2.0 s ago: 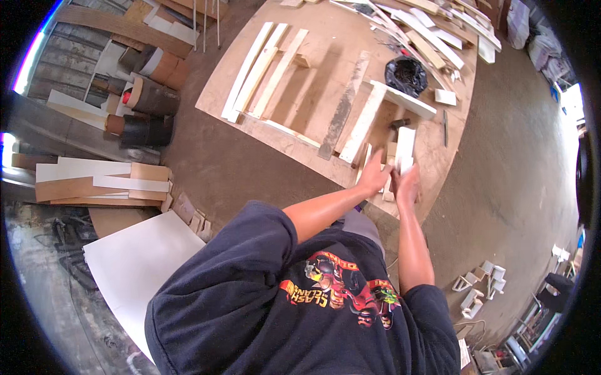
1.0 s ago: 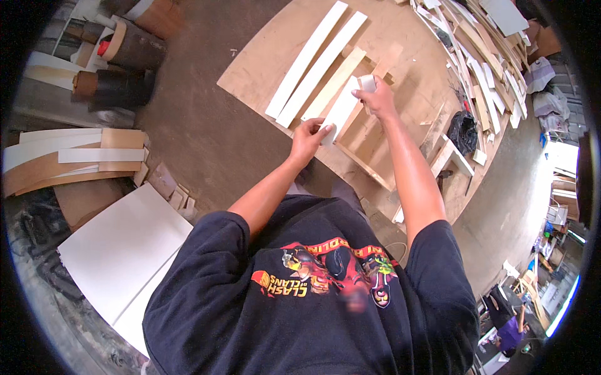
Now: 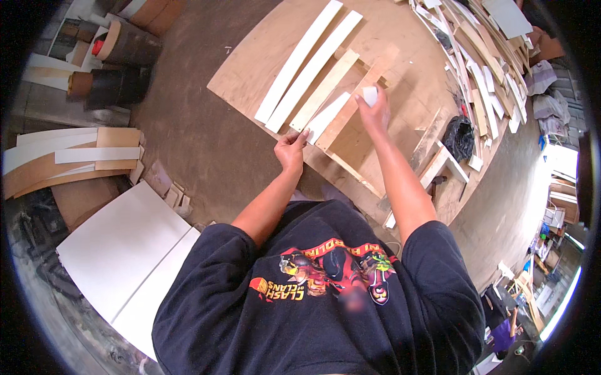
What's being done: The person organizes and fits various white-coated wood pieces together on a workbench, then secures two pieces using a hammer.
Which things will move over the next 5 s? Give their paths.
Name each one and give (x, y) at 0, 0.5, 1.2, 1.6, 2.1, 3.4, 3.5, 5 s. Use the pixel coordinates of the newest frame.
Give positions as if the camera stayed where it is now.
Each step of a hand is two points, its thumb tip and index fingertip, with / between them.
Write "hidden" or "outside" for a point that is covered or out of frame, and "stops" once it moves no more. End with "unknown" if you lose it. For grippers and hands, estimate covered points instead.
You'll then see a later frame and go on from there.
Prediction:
short wide white board: (327, 117) (324, 114) (345, 136) (385, 172) (408, 172) (407, 175) (408, 175) (398, 177)
small white-faced wood block: (370, 95) (375, 111) (381, 138) stops
weathered gray wooden plank: (427, 140) (427, 140) (427, 140) (427, 140) (427, 140) (412, 152) (413, 152) (415, 157)
left hand: (305, 131)/(300, 134) (304, 132)/(296, 134) (326, 164)/(326, 158) (367, 196)/(368, 188) (384, 199)/(384, 190) (405, 165)/(399, 156) (406, 167)/(400, 157) (404, 169)/(401, 158)
right hand: (359, 96)/(375, 87) (355, 105)/(366, 97) (358, 128)/(374, 114) (418, 215)/(422, 216) (396, 195)/(406, 192) (394, 193)/(400, 194) (394, 193)/(400, 194) (380, 196)/(374, 198)

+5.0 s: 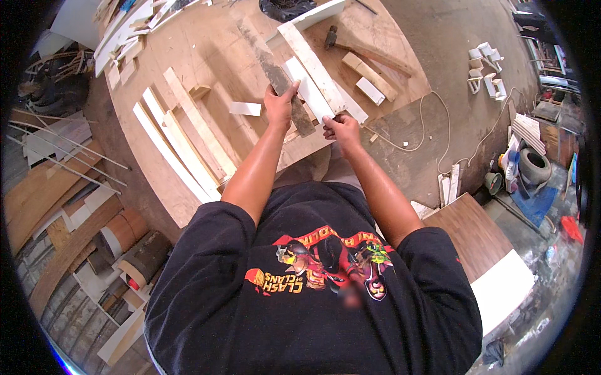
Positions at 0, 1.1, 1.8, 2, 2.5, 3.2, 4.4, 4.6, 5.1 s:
right hand: (324, 117)/(326, 123) (324, 119)/(326, 124) (324, 119)/(326, 124) (324, 118)/(326, 124) (323, 117)/(325, 123) (321, 115)/(322, 120) (323, 117)/(326, 122) (324, 117)/(326, 122) (368, 94)/(376, 96)

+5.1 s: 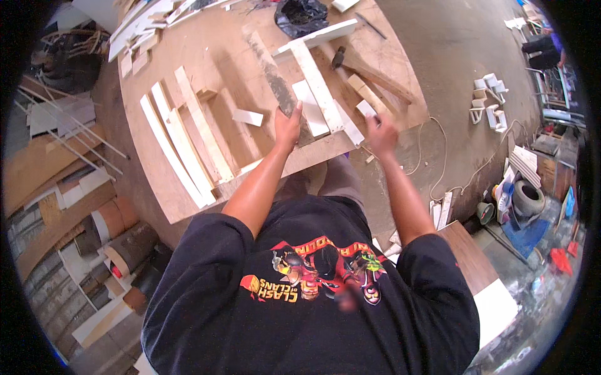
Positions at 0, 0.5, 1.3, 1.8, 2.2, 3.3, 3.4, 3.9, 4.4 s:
wooden-handled hammer: (373, 78) (368, 75) (345, 155) (329, 165) (323, 166) (337, 171) (338, 171) (339, 165) (331, 167)
right hand: (368, 117)/(376, 119) (382, 91)/(387, 81) (357, 180)/(363, 161) (343, 194)/(346, 171) (342, 195)/(342, 172) (348, 197)/(353, 174) (348, 197)/(354, 175) (348, 192)/(353, 169) (344, 192)/(346, 170)

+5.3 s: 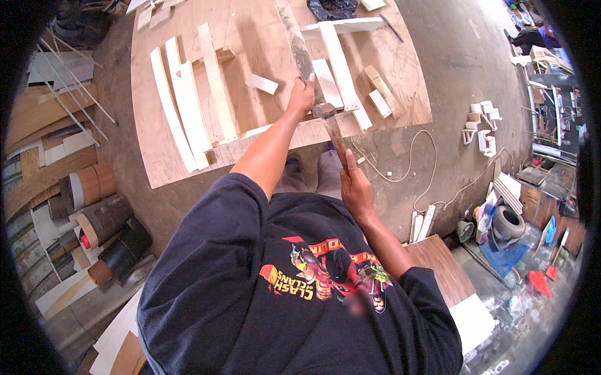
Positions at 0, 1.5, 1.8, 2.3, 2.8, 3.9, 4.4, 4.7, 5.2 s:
wooden-handled hammer: (337, 141) (334, 143) (333, 142) (340, 141) (338, 140) (333, 140) (350, 145) (343, 143) (342, 140)
left hand: (313, 75)/(307, 80) (308, 68)/(301, 68) (307, 67)/(302, 68) (311, 68)/(306, 70) (312, 68)/(306, 70) (312, 68)/(303, 70) (315, 70)/(307, 71) (313, 69)/(303, 69) (312, 68)/(303, 68)
right hand: (344, 173)/(349, 151) (344, 174)/(347, 151) (342, 173)/(347, 150) (344, 172)/(350, 149) (343, 174)/(351, 150) (344, 175)/(346, 151) (355, 175)/(362, 152) (348, 176)/(354, 153) (348, 172)/(352, 148)

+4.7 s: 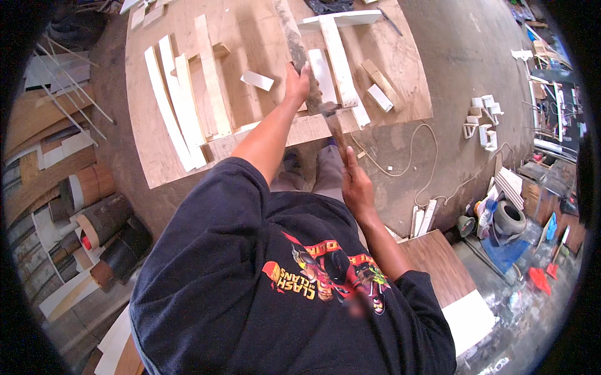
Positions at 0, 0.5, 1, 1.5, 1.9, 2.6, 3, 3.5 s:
wooden-handled hammer: (340, 140) (339, 136) (344, 137) (359, 138) (352, 138) (349, 162) (337, 139) (331, 130)
left hand: (307, 64)/(298, 64) (307, 63)/(297, 63) (305, 63)/(295, 63) (303, 58)/(296, 58) (301, 57)/(283, 54) (302, 98)/(296, 77) (302, 71)/(294, 67) (310, 70)/(303, 62)
right hand: (347, 173)/(352, 149) (346, 169)/(350, 144) (346, 168)/(355, 144) (356, 168)/(369, 148) (350, 164)/(362, 145) (349, 188)/(360, 171) (340, 166)/(349, 146) (338, 161)/(346, 139)

